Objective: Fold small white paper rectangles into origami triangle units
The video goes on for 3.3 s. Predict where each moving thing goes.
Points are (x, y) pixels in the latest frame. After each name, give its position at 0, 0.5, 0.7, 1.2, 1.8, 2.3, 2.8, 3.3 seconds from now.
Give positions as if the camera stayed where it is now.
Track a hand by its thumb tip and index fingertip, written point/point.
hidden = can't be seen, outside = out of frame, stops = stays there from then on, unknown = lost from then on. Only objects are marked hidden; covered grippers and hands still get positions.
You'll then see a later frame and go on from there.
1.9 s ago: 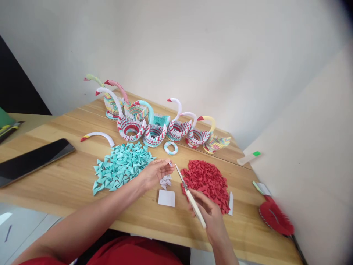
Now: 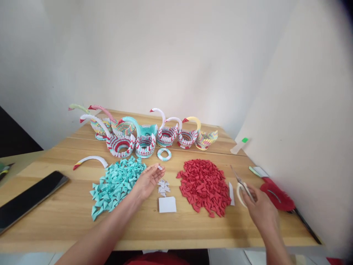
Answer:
white-handled scissors: (243, 187) (245, 196) (251, 202) stops
small folded white paper unit: (160, 168) (163, 170) (166, 173) (165, 172) (168, 173) stops
left hand: (159, 165)/(159, 166) (162, 167)/(161, 169) (165, 169)/(164, 172) (166, 171)/(165, 173) (166, 171)/(165, 174) (167, 174)/(167, 177) stops
right hand: (245, 192)/(248, 190) (238, 193)/(236, 189) (191, 184)/(187, 176) (169, 173)/(167, 175) (169, 176)/(169, 175) (173, 175)/(172, 176) stops

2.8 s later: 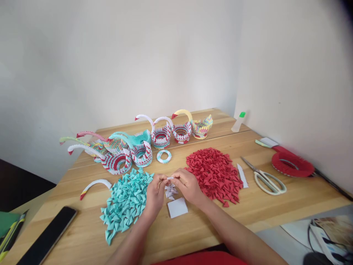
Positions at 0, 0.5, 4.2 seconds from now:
right hand: (172, 178)/(171, 181) (173, 177)/(170, 180) (180, 215)/(174, 210)

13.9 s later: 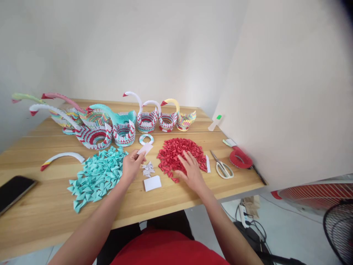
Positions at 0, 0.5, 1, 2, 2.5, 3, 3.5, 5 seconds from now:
right hand: (176, 171)/(177, 157) (169, 168)/(166, 161) (176, 155)/(172, 154) (182, 156)/(180, 153) (179, 162)/(178, 163) (177, 166)/(173, 168) (187, 143)/(181, 141) (183, 163)/(181, 166)

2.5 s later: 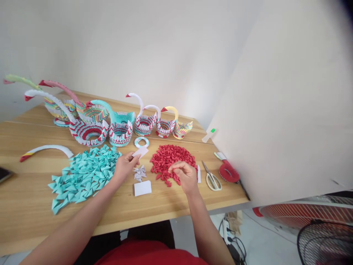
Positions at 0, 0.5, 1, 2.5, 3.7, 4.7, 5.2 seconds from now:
right hand: (174, 168)/(172, 169) (170, 172)/(166, 174) (181, 151)/(176, 148) (177, 170)/(175, 173) (179, 150)/(177, 151) (184, 158)/(184, 159) (194, 158)/(191, 156)

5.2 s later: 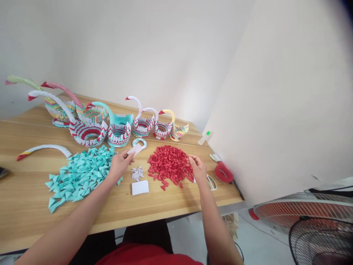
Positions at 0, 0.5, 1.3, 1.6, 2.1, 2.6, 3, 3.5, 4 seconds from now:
right hand: (189, 158)/(187, 156) (179, 165)/(176, 163) (163, 147)/(162, 148) (167, 146)/(164, 145) (180, 161)/(178, 157) (173, 158)/(169, 157) (160, 157)/(158, 156) (163, 160)/(161, 159) (169, 165)/(168, 168)

